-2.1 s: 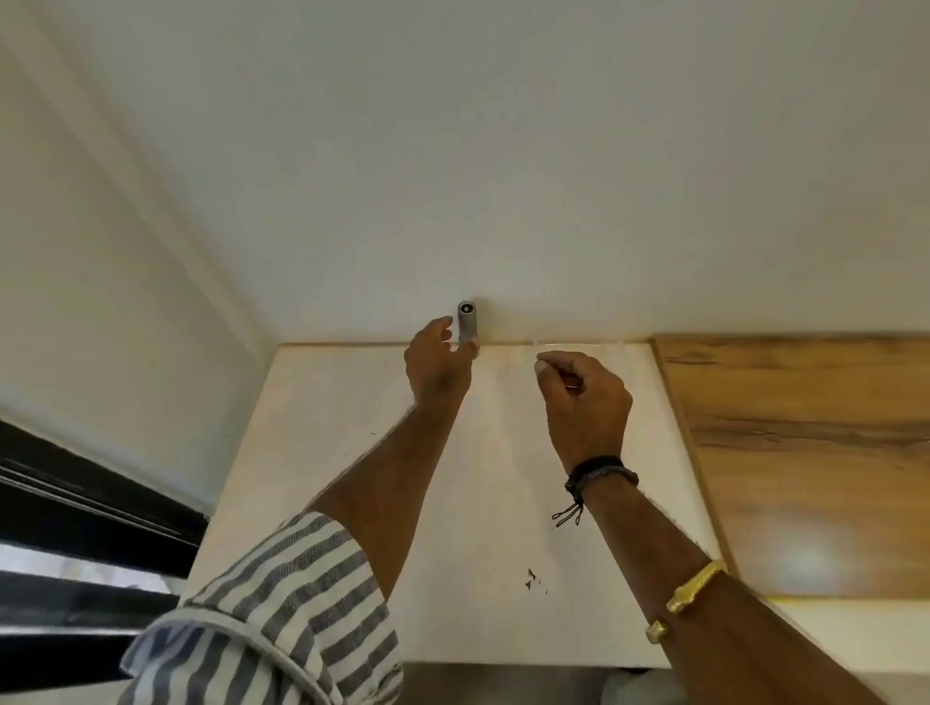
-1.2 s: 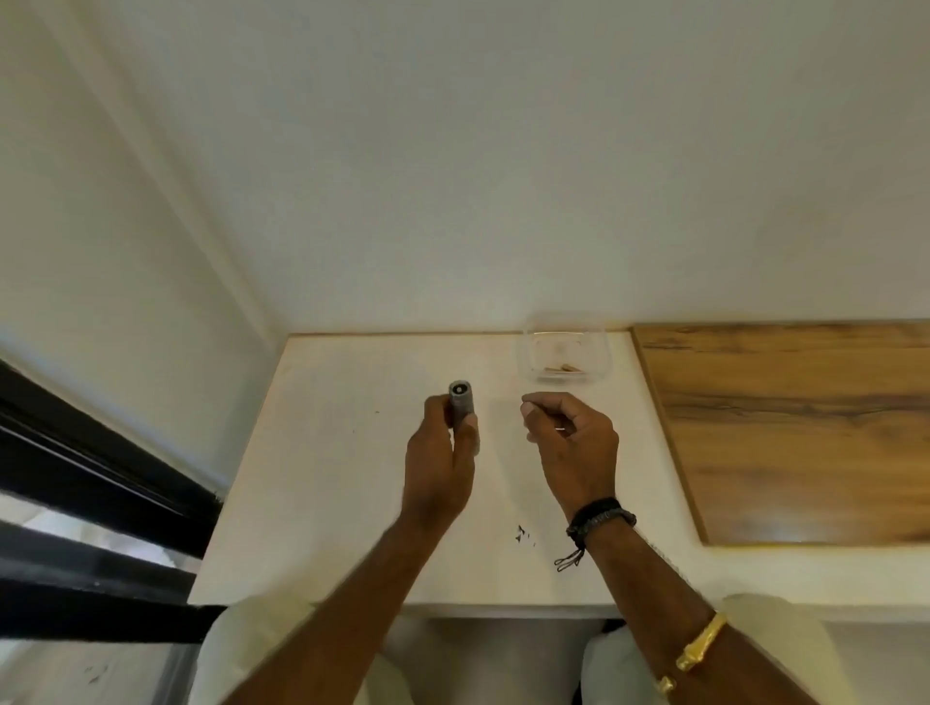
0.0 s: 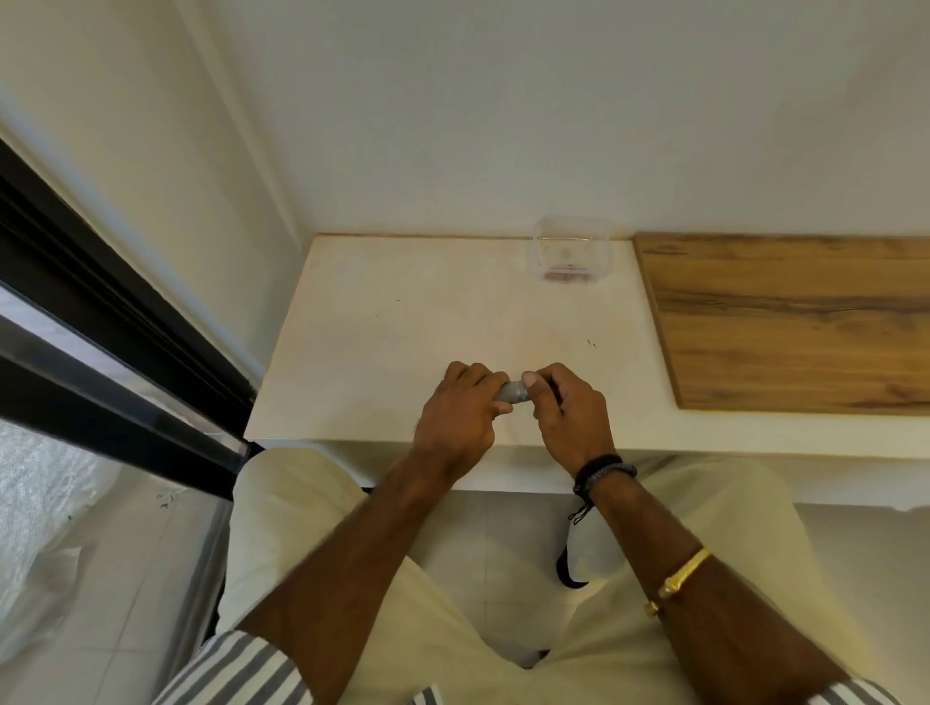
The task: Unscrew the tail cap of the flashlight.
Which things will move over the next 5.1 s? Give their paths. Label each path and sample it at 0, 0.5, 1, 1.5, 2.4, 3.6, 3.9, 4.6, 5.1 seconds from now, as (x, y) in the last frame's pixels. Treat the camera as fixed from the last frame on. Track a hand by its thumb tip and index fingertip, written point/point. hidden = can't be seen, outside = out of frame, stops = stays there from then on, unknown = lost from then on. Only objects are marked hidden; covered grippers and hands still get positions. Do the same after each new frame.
left hand: (501, 397)/(503, 379) (508, 402)/(511, 389) (524, 400)/(527, 411) (508, 388)/(516, 396) (505, 393)/(508, 390) stops
right hand: (530, 373)/(529, 388) (540, 368)/(540, 403) (560, 366)/(559, 412) (532, 369)/(535, 386) (533, 382)/(529, 384) (534, 400)/(530, 372) (534, 383)/(533, 382) (535, 403)/(531, 377) (539, 398)/(534, 378)

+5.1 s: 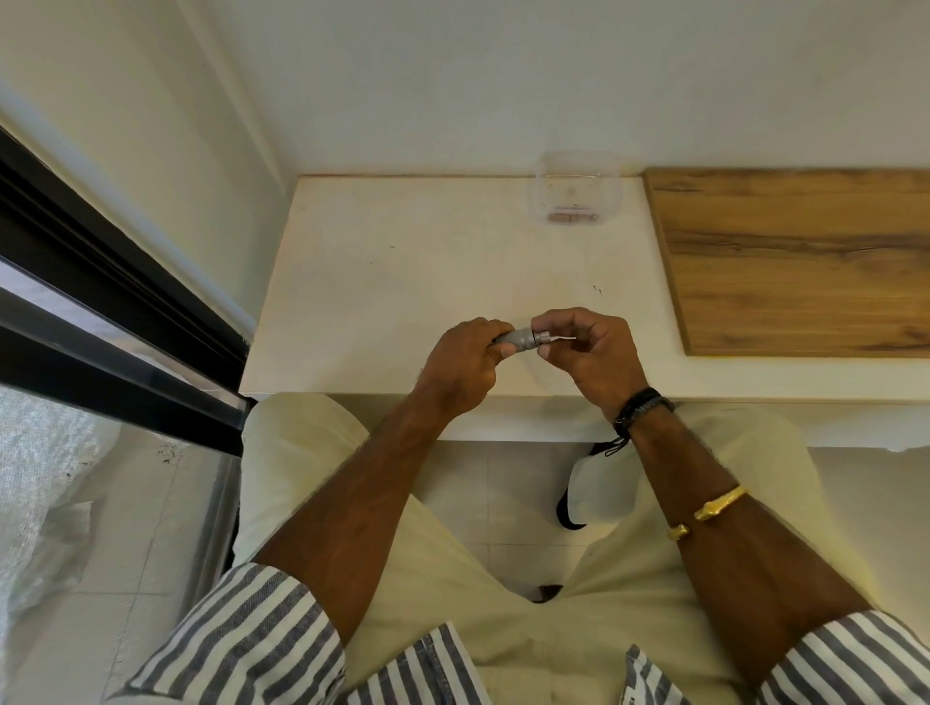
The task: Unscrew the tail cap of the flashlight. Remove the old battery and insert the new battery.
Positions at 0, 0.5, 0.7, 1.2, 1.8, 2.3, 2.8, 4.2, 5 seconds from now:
gray flashlight body: (514, 340) (509, 324) (504, 316) (509, 312) (524, 333) (519, 325) (484, 303) stops
flashlight tail cap: (542, 337) (570, 312) (590, 302) (592, 298) (591, 308) stops
black battery holder: hidden hidden hidden hidden hidden (547, 333) (563, 317) (538, 346) (538, 355)
left hand: (508, 341)/(511, 336) (512, 333)/(508, 319) (507, 328)/(505, 309) (509, 325)/(505, 306) (506, 341)/(525, 317) (498, 325)/(517, 306) (483, 312)/(481, 289) (532, 349)/(533, 329) (533, 357)/(541, 338)
right hand: (544, 347)/(538, 326) (569, 322)/(574, 302) (585, 303)/(596, 295) (588, 300)/(597, 290) (552, 320)/(538, 320) (554, 333)/(544, 327) (576, 328)/(571, 317) (550, 351)/(546, 341) (547, 354)/(549, 348)

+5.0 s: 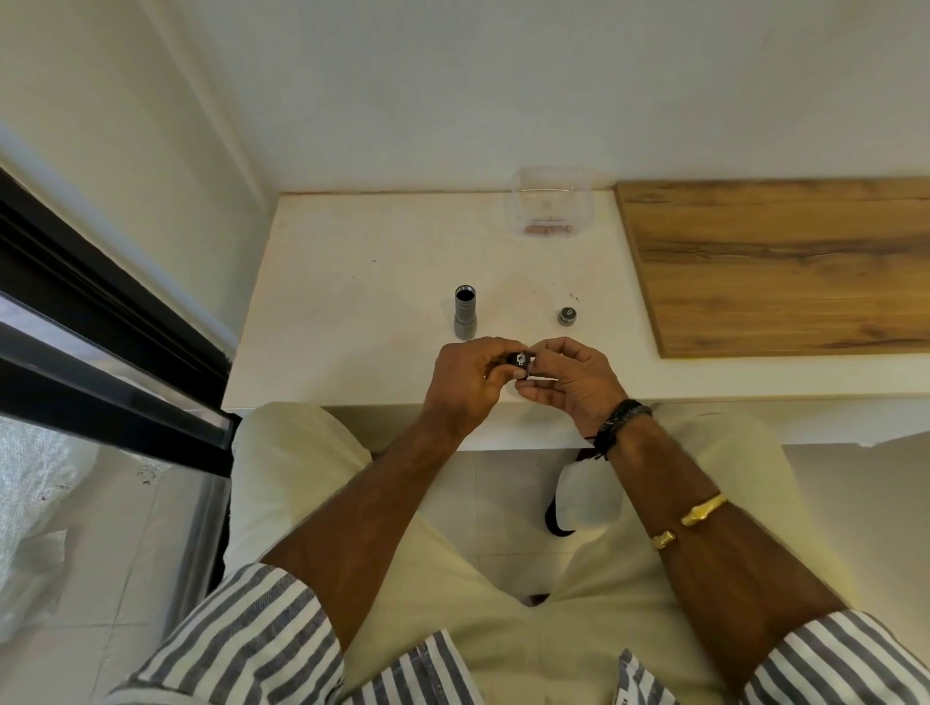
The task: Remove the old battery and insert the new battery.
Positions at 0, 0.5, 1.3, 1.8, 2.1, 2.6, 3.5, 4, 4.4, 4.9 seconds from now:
black and copper battery: hidden (539, 364) (593, 307) (576, 308) stops
copper-colored battery: hidden hidden (509, 357) (516, 342) (512, 343) (520, 363) (531, 369) (526, 358) (549, 329) (598, 308)
left hand: (513, 363)/(520, 344) (518, 354)/(517, 335) (495, 353)/(505, 349) (507, 343)/(516, 326) (503, 342)/(514, 327) (509, 360)/(514, 343) (518, 367)/(523, 345) (509, 355)/(510, 342) (498, 350)/(502, 338) (496, 358)/(505, 338)
right hand: (526, 360)/(528, 353) (528, 351)/(527, 348) (597, 319)/(604, 313) (583, 318)/(584, 313) (585, 313)/(590, 303) (520, 354)/(522, 348) (533, 363)/(533, 355) (527, 340)/(527, 340) (563, 324)/(564, 313) (601, 319)/(607, 310)

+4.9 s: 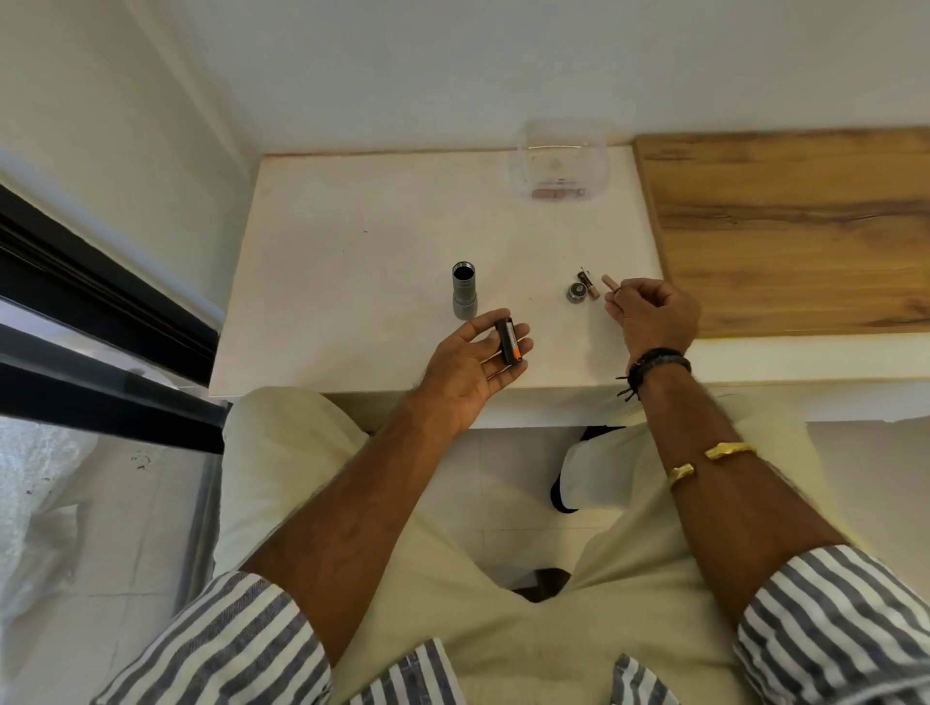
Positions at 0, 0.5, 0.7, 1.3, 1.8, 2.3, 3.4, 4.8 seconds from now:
black battery holder: (507, 342) (508, 331) (510, 332) (506, 343) (501, 352) (501, 349) (518, 321) (523, 313)
silver and orange battery: (513, 342) (511, 329) (513, 331) (511, 341) (509, 351) (507, 341) (614, 284) (606, 287)
left hand: (498, 342)/(508, 320) (502, 327)/(511, 307) (503, 328)/(511, 307) (500, 334)/(508, 319) (500, 341)/(506, 327) (499, 340)/(504, 328) (507, 318)/(515, 311) (511, 308)/(521, 299)
right hand: (614, 296)/(621, 287) (601, 295)/(602, 288) (601, 291)/(608, 285) (523, 350)/(517, 334) (518, 361)/(506, 339) (518, 359)/(504, 353) (621, 290)/(623, 283) (574, 166)/(565, 164)

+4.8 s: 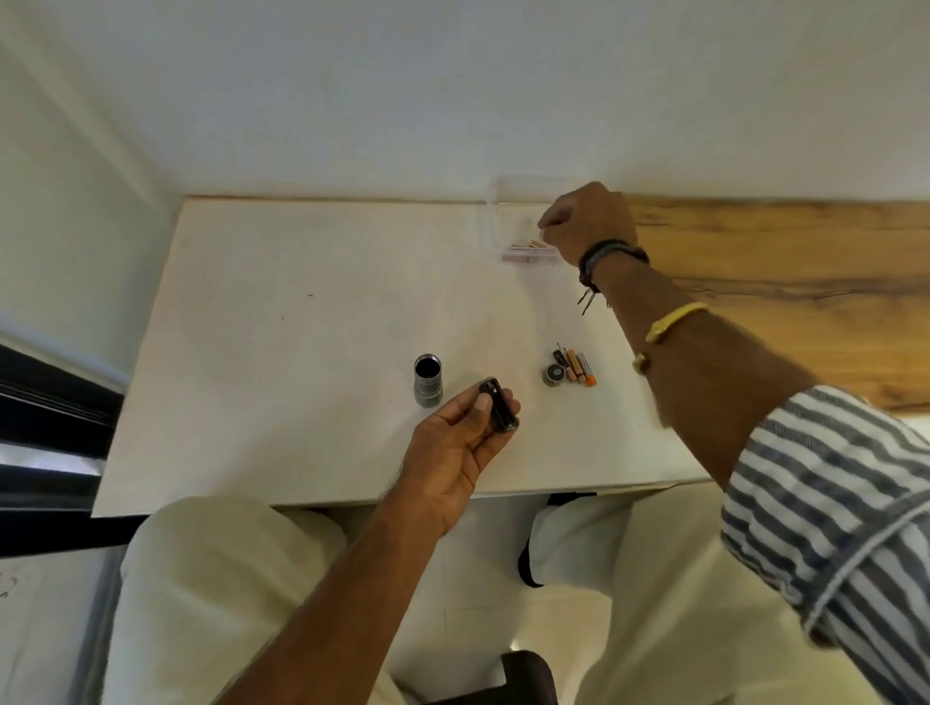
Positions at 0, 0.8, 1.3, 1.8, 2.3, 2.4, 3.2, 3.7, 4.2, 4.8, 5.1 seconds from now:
black battery holder: (498, 406) (498, 405) (496, 410) (495, 431) (501, 443) (504, 447) (508, 455) (512, 429) (503, 408) stops
copper-colored battery: hidden (517, 245) (541, 269) (534, 422) (511, 452) (513, 450) (513, 449) (519, 433) hidden hidden hidden
left hand: (485, 401)/(496, 387) (484, 401)/(497, 386) (487, 405)/(491, 380) (485, 426)/(491, 401) (493, 437)/(499, 412) (497, 441)/(503, 415) (503, 451)/(509, 431) (509, 427)/(508, 409) (497, 412)/(501, 394) stops
right hand: (551, 231)/(542, 228) (529, 234)/(521, 232) (531, 278)/(534, 263) (543, 426)/(544, 419) (529, 475)/(520, 448) (526, 473)/(522, 448) (524, 478)/(516, 461) (551, 421)/(550, 407) (560, 278)/(557, 273) (549, 230)/(552, 230) (544, 228)/(549, 223)

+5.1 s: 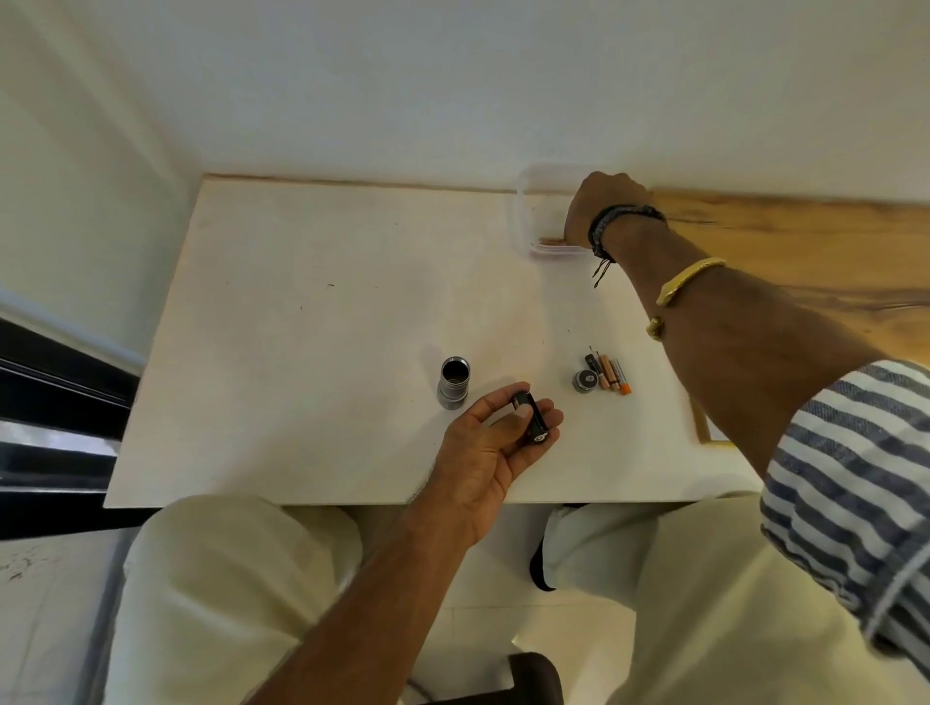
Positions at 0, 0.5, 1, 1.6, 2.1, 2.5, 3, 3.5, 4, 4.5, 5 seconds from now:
black battery holder: (530, 417) (529, 415) (526, 442) (539, 460) (534, 462) (548, 458) (522, 431) (522, 411) (521, 407) (517, 408) (526, 451)
copper-colored battery: (554, 241) (566, 236) (599, 410) (551, 465) (542, 471) (550, 467) (519, 416) (521, 410) (522, 405) (520, 406) (531, 449)
copper-colored battery: (555, 250) (555, 250) (555, 250) (555, 250) (555, 250) (555, 250) (555, 250) (555, 250) (562, 250) (581, 230) (564, 448)
left hand: (528, 415)/(530, 394) (525, 414)/(529, 390) (521, 446)/(527, 421) (537, 468)/(540, 432) (528, 467)/(531, 432) (540, 469)/(547, 437) (525, 435)/(531, 420) (513, 412)/(523, 404) (511, 408)/(524, 400) (509, 411)/(525, 401) (521, 454)/(530, 442)
right hand: (580, 221)/(586, 216) (580, 241)/(586, 231) (621, 399)/(618, 386) (569, 444)/(565, 430) (552, 456)/(554, 437) (558, 448)/(566, 437) (583, 370)/(592, 367) (566, 228)/(567, 214) (561, 237)/(552, 240) (599, 236)/(594, 232) (585, 439)/(595, 427)

